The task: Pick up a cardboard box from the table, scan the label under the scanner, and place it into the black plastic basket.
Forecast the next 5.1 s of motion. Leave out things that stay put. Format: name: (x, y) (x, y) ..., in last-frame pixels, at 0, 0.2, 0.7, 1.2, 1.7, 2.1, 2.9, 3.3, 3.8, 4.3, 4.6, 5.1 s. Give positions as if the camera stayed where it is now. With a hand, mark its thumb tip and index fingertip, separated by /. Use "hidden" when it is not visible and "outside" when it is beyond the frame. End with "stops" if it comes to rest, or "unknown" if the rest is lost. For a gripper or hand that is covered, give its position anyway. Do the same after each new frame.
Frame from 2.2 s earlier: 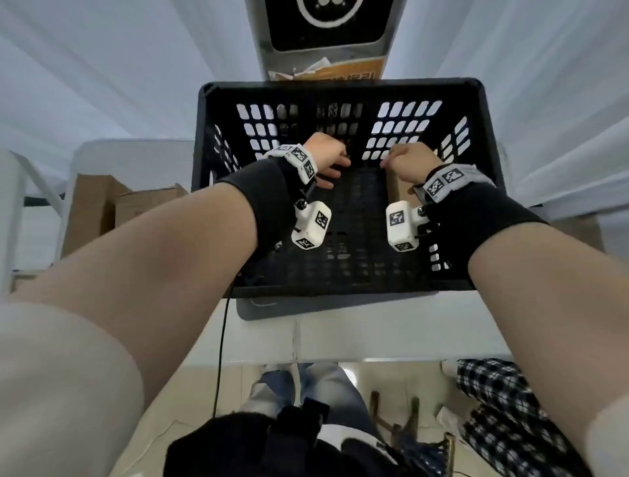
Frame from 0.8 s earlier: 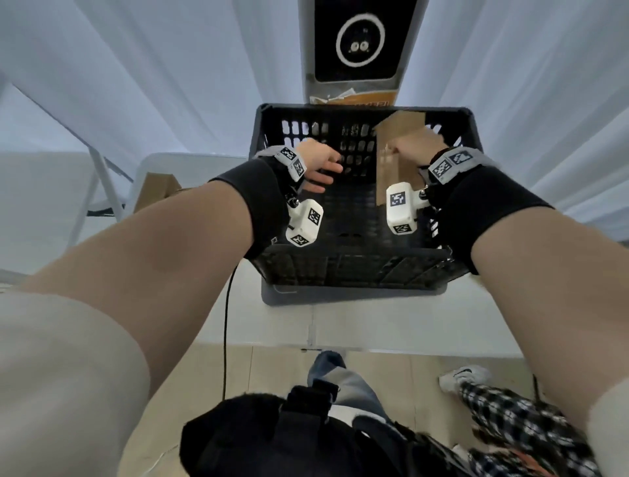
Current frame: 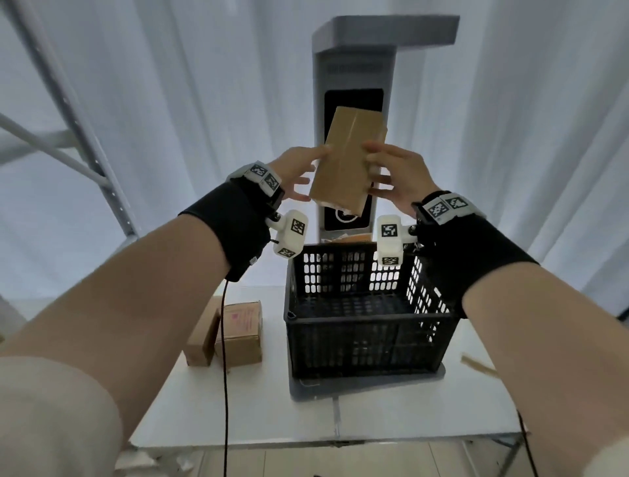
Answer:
small taped cardboard box with white label: (349, 160) (345, 126) (377, 85) (416, 88) (394, 100) (395, 128) (402, 157) (372, 204) (368, 241) (372, 271) (379, 280) (393, 285)
left hand: (335, 147)/(323, 158) (348, 108)/(338, 120) (366, 32)/(375, 66) (394, 49)/(387, 63) (389, 69)/(377, 92) (380, 100)/(358, 98) (379, 137)/(362, 142) (357, 191)/(350, 193) (361, 234)/(357, 233) (364, 261)/(361, 267) (371, 269)/(369, 278) (383, 277)/(384, 286)
right hand: (368, 160)/(362, 147) (366, 116)/(364, 114) (382, 65)/(394, 76) (401, 52)/(404, 72) (403, 60)/(390, 72) (407, 90)/(399, 96) (419, 137)/(415, 136) (394, 190)/(389, 192) (383, 231)/(384, 234) (382, 265)/(381, 272) (385, 269)/(385, 275) (394, 275)/(394, 281)

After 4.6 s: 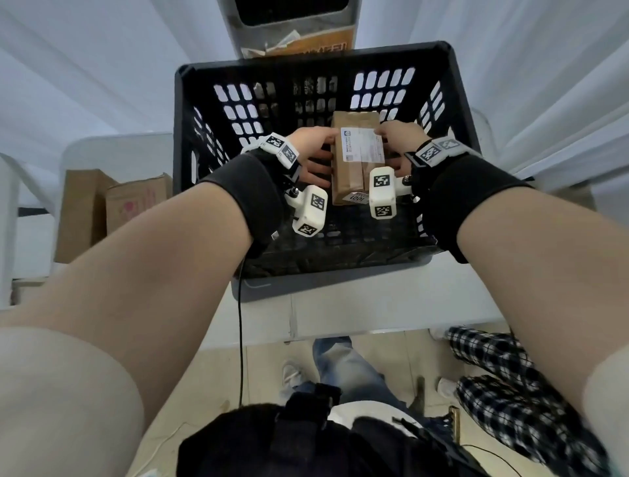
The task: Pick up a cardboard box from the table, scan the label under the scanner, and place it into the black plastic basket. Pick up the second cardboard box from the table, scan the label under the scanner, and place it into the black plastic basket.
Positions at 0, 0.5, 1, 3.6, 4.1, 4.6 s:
small taped cardboard box with white label: (358, 157) (381, 156) (375, 158) (381, 167) stops
wide cardboard box with pink stamp: (138, 204) (138, 204) (138, 204) (155, 194) (81, 56) outside
left hand: (345, 133)/(341, 145) (369, 135)/(369, 147) (346, 134)/(351, 145) (84, 183)/(93, 188) unknown
right hand: (373, 130)/(371, 136) (389, 129)/(387, 136) (362, 130)/(366, 133) (116, 175)/(129, 178) outside/(37, 28) outside

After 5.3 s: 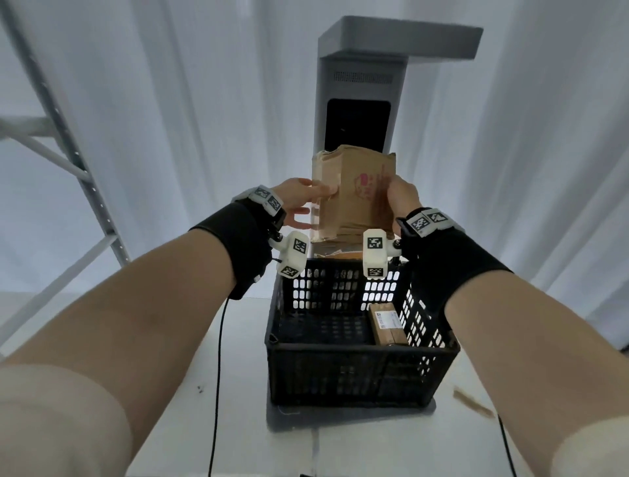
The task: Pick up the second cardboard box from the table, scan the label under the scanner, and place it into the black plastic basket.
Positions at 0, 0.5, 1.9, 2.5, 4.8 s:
wide cardboard box with pink stamp: (353, 194) (399, 187) (392, 178) (386, 176) (349, 308)
left hand: (338, 191)/(328, 192) (391, 171)/(355, 162) (370, 169)/(352, 172) (350, 138)/(339, 148) (339, 284)/(338, 298)
right hand: (389, 180)/(387, 189) (422, 166)/(407, 183) (439, 120)/(427, 161) (435, 136)/(422, 158) unknown

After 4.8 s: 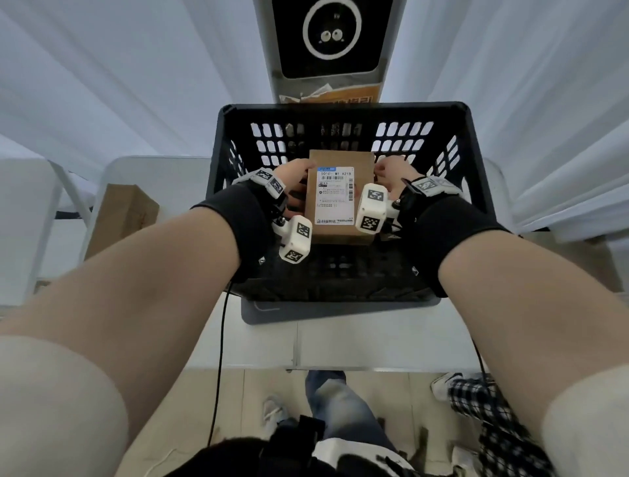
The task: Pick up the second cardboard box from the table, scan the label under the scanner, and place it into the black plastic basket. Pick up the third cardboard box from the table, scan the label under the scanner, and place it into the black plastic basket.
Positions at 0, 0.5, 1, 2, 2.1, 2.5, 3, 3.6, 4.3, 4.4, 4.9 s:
long narrow cardboard box with red-printed tape: (121, 219) (121, 219) (121, 219) (121, 219) (121, 219) (121, 219) (124, 223) (155, 207) (172, 124) (185, 119) (296, 113)
left hand: (321, 162)/(321, 182) (322, 160)/(327, 185) (331, 158)/(327, 183) (182, 110)/(196, 124) (150, 115)/(165, 129) (83, 152)/(98, 164) (97, 204)/(103, 209) (100, 179)/(111, 198) (115, 101)/(121, 123) (124, 96)/(128, 117) (279, 107)/(260, 117)

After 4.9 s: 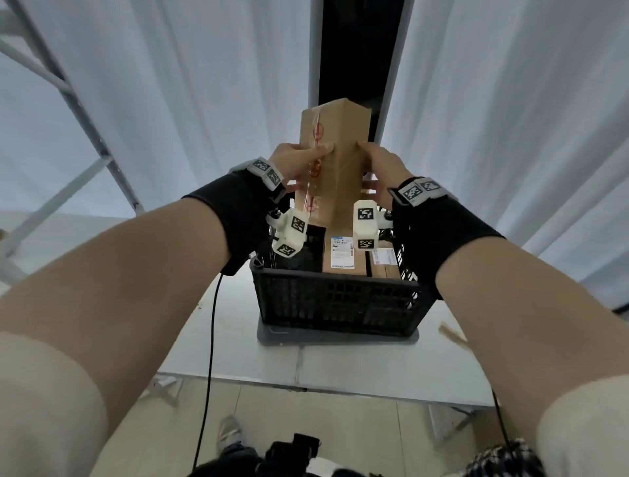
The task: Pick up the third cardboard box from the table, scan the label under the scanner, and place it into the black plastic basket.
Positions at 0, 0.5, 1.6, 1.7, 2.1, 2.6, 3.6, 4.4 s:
long narrow cardboard box with red-printed tape: (332, 163) (397, 67) outside outside outside outside (311, 122) (328, 207)
left hand: (335, 146)/(322, 158) (391, 16)/(358, 49) outside outside outside outside (293, 63)/(305, 64) (325, 174)/(323, 185)
right hand: (357, 141)/(353, 155) (445, 28)/(419, 55) outside outside outside outside (372, 69)/(346, 86) (346, 182)/(340, 189)

